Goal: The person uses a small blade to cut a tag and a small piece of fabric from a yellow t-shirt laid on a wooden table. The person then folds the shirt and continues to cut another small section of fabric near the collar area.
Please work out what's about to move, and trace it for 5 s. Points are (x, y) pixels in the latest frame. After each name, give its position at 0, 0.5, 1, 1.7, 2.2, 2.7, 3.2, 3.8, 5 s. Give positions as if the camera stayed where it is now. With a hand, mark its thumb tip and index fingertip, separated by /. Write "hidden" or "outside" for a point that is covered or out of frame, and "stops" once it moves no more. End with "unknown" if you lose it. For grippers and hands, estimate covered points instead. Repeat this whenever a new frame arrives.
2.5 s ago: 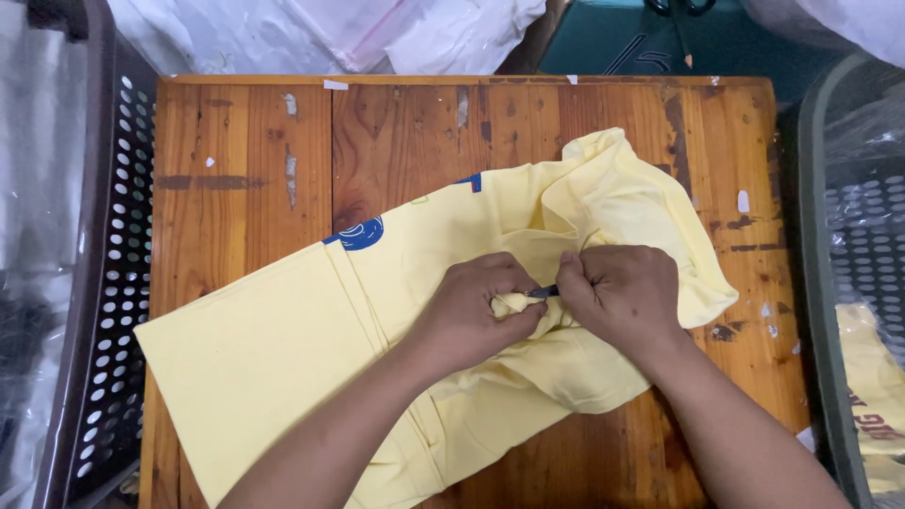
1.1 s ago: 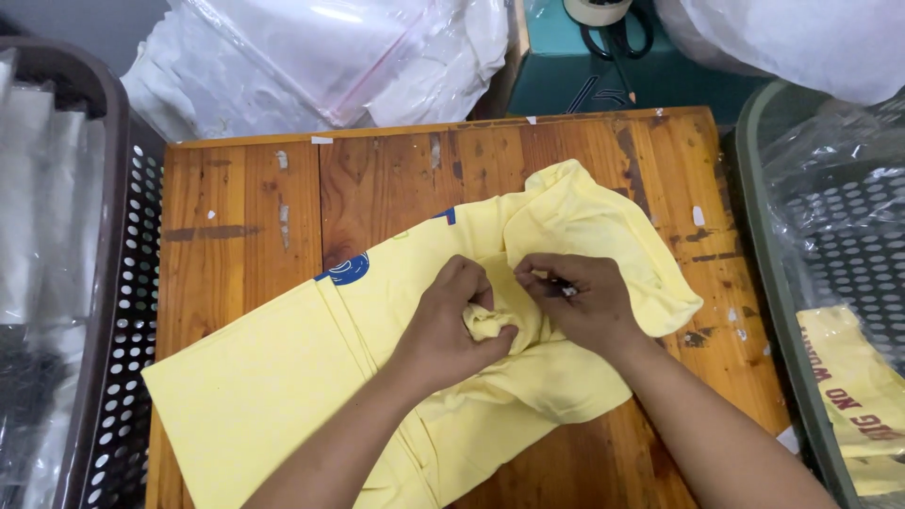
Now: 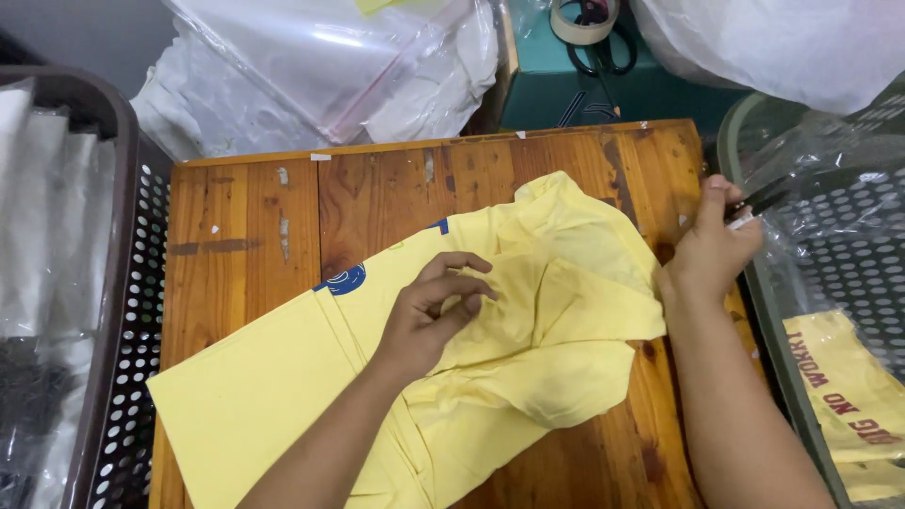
yellow t-shirt: (424, 336) (433, 345) (423, 347) (423, 344) (413, 332) (391, 342) (442, 315) (392, 288) (382, 271)
small black thread snips: (747, 209) (659, 257) (569, 307) (561, 298) (700, 249) (662, 448) (868, 482) (652, 257) (612, 345)
left hand: (477, 298)/(495, 296) (460, 295)/(464, 247) (430, 283)/(446, 256) (396, 253)/(403, 243) (200, 242)/(115, 170) (392, 366)/(395, 304) (293, 289)/(305, 222) (494, 278)/(492, 286) (488, 322)/(483, 308)
right hand: (718, 181)/(722, 201) (520, 312)/(573, 311) (521, 284)/(560, 314) (505, 283)/(553, 310) (637, 235)/(686, 267) (643, 410)/(657, 432) (778, 436)/(825, 482) (593, 253)/(621, 274) (550, 314)/(600, 353)

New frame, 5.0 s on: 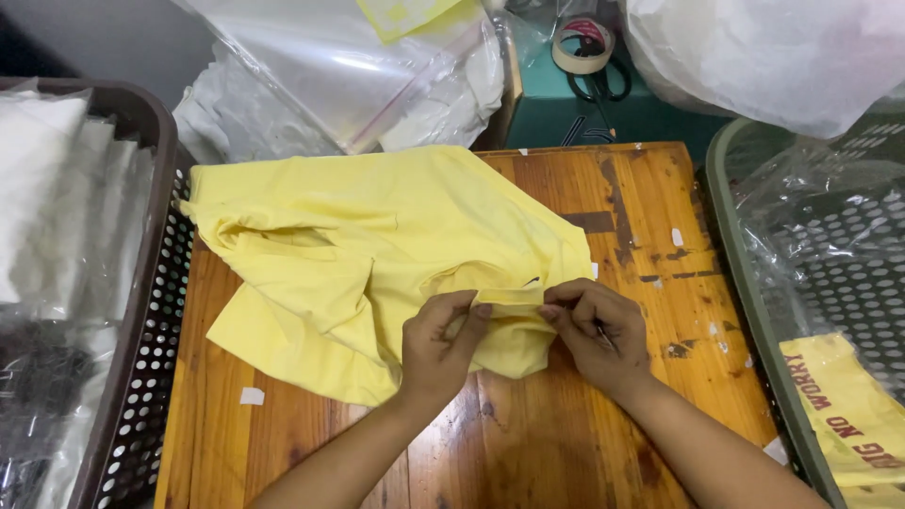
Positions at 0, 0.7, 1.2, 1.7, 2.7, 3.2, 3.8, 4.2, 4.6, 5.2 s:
small black thread snips: (601, 334) (601, 337) (638, 296) (643, 285) (589, 384) (589, 377) (586, 346) (576, 335) (593, 340) (599, 342)
left hand: (486, 313)/(482, 300) (481, 304)/(475, 292) (384, 277)/(379, 262) (467, 290)/(418, 242) (525, 351)/(506, 331) (516, 361)/(509, 338) (527, 369)/(533, 360) (532, 342)/(526, 333) (501, 320)/(497, 316) (517, 340)/(511, 331)
right hand: (544, 305)/(590, 341) (530, 330)/(585, 343) (562, 297)/(620, 312) (589, 284)/(630, 302) (533, 333)/(571, 363) (542, 322)/(562, 352) (564, 328)/(583, 341) (523, 327)/(568, 341) (533, 326)/(576, 350) (523, 322)/(577, 351)

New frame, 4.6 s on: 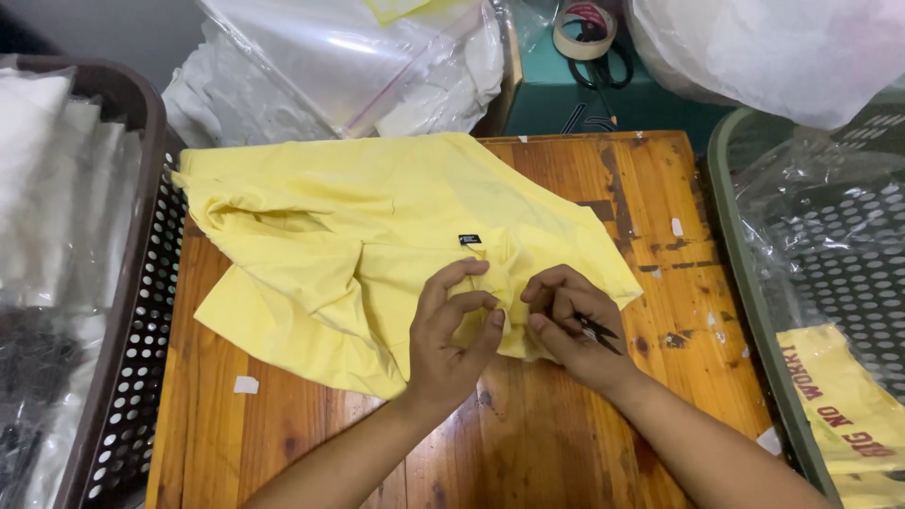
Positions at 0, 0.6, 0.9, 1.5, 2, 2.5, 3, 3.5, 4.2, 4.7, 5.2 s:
small black thread snips: (593, 329) (599, 332) (596, 328) (534, 310) (529, 315) (527, 313) (526, 315) (526, 315) (551, 304) (548, 310) (531, 299)
left hand: (499, 309)/(495, 305) (516, 330)/(509, 321) (526, 333)/(518, 323) (511, 322)/(517, 322) (509, 319)/(516, 322) (509, 319)/(516, 321) (509, 320)/(516, 323) (510, 321)/(515, 331) (509, 316)/(518, 319) (536, 359)/(536, 356) (523, 338)/(522, 333)
right hand: (532, 316)/(575, 340) (522, 312)/(577, 341) (522, 310)/(576, 336) (548, 282)/(564, 336) (545, 287)/(556, 338) (543, 286)/(554, 336) (543, 290)/(557, 336) (539, 289)/(558, 337) (549, 281)/(547, 322) (517, 306)/(508, 292) (500, 302)/(504, 293)

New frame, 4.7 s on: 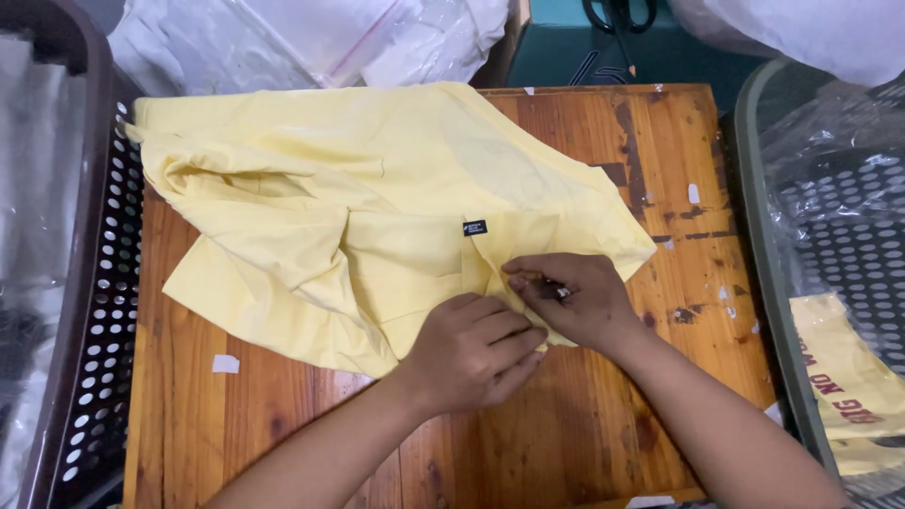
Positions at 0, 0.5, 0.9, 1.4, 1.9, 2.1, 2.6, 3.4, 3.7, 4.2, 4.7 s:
small black thread snips: (553, 288) (534, 275) (545, 267) (761, 221) (578, 291) (578, 299) (609, 266) (598, 283) (589, 280) (586, 340) (575, 337)
left hand: (541, 345)/(540, 342) (526, 322)/(526, 317) (533, 322)/(534, 313) (533, 328)/(510, 269) (528, 319)/(513, 271) (525, 317)/(506, 275) (529, 319)/(516, 299) (522, 318)/(517, 298) (520, 324)/(511, 316) (510, 312)/(507, 307) (505, 307)/(502, 296)
right hand: (519, 283)/(510, 268) (501, 279)/(505, 268) (518, 270)/(511, 261) (708, 181)/(727, 173) (535, 285)/(528, 282) (530, 303)/(523, 285) (555, 288)/(554, 293) (540, 294)/(536, 295) (532, 286)/(524, 286) (521, 310)/(527, 299) (524, 313)/(527, 305)

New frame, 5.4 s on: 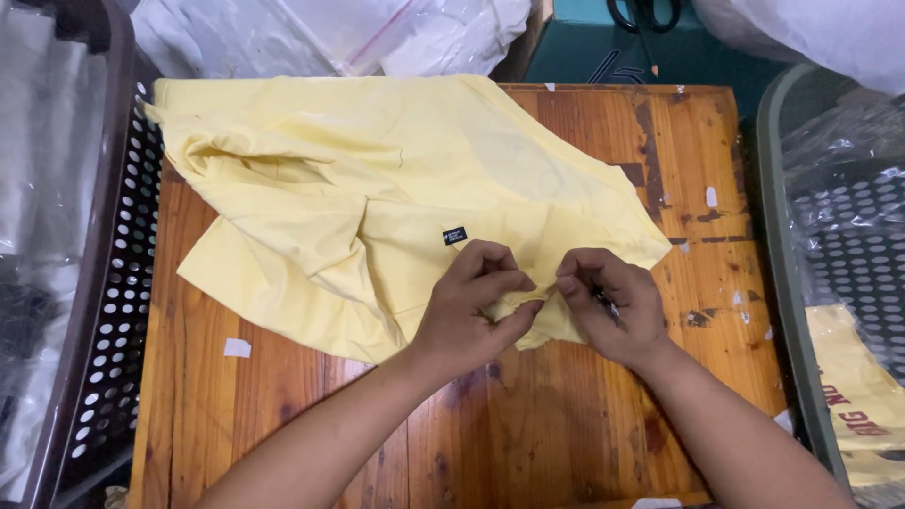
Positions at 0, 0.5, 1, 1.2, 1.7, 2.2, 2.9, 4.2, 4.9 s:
small black thread snips: (605, 301) (600, 298) (603, 277) (596, 280) (601, 285) (592, 278) (563, 297) stops
left hand: (533, 299)/(528, 288) (530, 303)/(529, 288) (536, 315)/(539, 292) (539, 306)/(536, 291) (519, 286)/(524, 287) (540, 330)/(530, 300) stops
right hand: (568, 278)/(557, 279) (542, 300)/(544, 292) (553, 276)/(547, 274) (547, 278)/(541, 279) (546, 301)/(549, 296) (616, 261)/(585, 290) (575, 262)/(604, 305) (573, 270)/(606, 309) (570, 268)/(607, 310)

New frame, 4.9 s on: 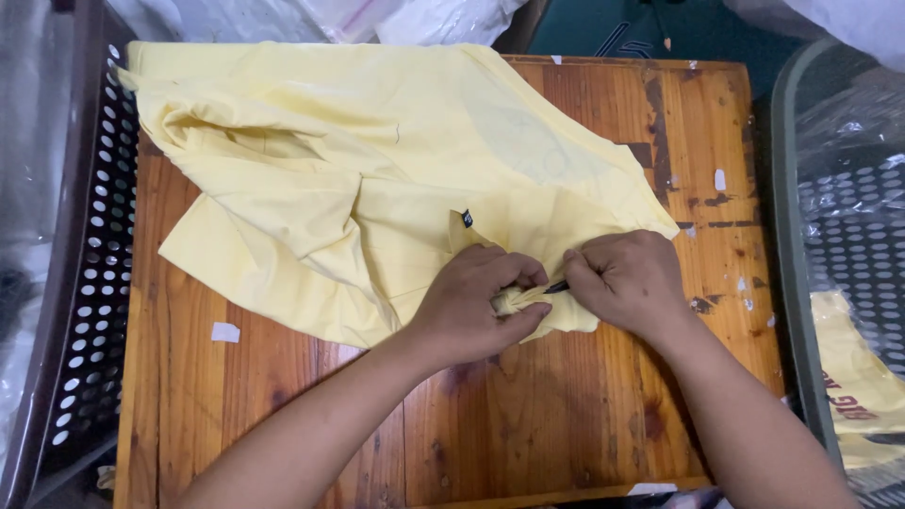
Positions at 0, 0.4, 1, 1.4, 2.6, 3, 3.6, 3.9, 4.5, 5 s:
small black thread snips: (561, 286) (576, 282) (622, 288) (622, 285) (606, 280) (594, 236) (585, 234) (597, 241) (571, 286) (561, 285)
left hand: (542, 312)/(539, 284) (548, 300)/(551, 295) (534, 279)/(536, 273) (525, 268)/(531, 268) (544, 289)/(538, 284) (529, 271)/(522, 266) (521, 261)/(519, 259) (547, 293)/(542, 291) (529, 297)/(534, 299) (531, 294)/(535, 287)
right hand: (576, 251)/(613, 294) (582, 245)/(605, 292) (551, 285)/(556, 282) (550, 291)/(559, 285) (550, 294)/(559, 289) (600, 239)/(591, 214) (574, 247)/(597, 211) (595, 245)/(594, 221) (594, 245)/(612, 283) (588, 247)/(603, 283)

